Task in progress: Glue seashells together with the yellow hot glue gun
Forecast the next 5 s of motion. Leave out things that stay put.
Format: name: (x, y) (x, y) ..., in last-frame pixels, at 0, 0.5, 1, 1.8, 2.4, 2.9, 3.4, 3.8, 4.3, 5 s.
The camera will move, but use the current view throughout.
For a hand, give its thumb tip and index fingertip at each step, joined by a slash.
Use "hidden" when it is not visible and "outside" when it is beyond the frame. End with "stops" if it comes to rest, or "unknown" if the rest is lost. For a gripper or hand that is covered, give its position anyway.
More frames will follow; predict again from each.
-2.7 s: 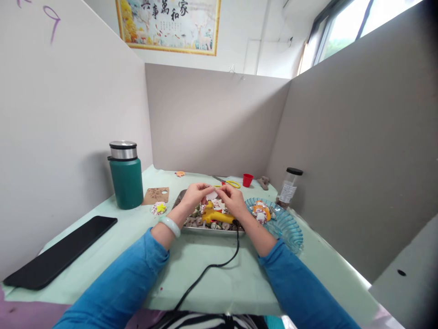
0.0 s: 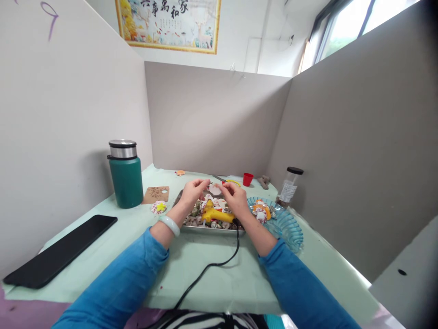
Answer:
left hand: (211, 181)/(210, 186) (210, 183)/(208, 186) (210, 184)/(204, 190) (211, 184)/(208, 193) (211, 183)/(212, 190) (219, 192)/(216, 194) (216, 191)/(215, 187) (216, 185)/(217, 190) (217, 187)/(214, 190) (217, 188)/(213, 190)

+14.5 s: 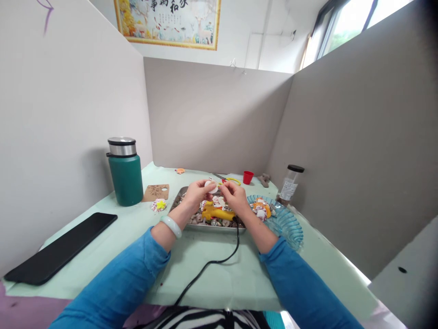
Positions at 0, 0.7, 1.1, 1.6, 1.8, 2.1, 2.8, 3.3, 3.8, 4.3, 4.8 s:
white and pink scallop shell piece: (211, 186) (213, 186) (212, 186) (212, 185) (212, 185) (212, 185) (214, 187) (212, 188) (211, 187) (211, 187) (203, 183)
left hand: (219, 185)/(215, 186) (219, 185)/(216, 186) (218, 185)/(216, 186) (220, 186)/(217, 186) (222, 186)/(217, 187) (222, 187)/(216, 189) (222, 184)/(217, 187) (219, 183)/(215, 187) (220, 185)/(217, 188) (220, 186)/(215, 189) (208, 183)/(205, 186)
right hand: (221, 186)/(222, 192) (220, 186)/(223, 193) (219, 187)/(223, 194) (219, 187)/(223, 194) (219, 187)/(224, 195) (219, 187)/(224, 195) (220, 187)/(224, 195) (219, 189)/(222, 196) (218, 189)/(221, 197) (219, 188)/(220, 195) (211, 217)/(216, 206)

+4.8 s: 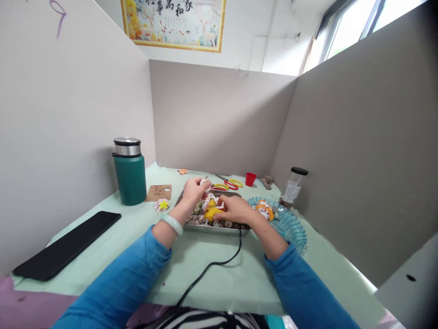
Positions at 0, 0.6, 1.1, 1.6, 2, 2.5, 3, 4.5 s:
yellow hot glue gun: (216, 214) (236, 175) (233, 183) (230, 186) stops
left hand: (211, 184)/(207, 187) (210, 177)/(206, 181) (210, 177)/(205, 181) (210, 176)/(206, 179) (210, 176)/(208, 178) (209, 176)/(208, 177) (208, 176)/(207, 176) (214, 180)/(212, 182)
right hand: (214, 218)/(219, 207) (236, 180)/(234, 183) (225, 190)/(224, 191) (222, 195)/(223, 197) stops

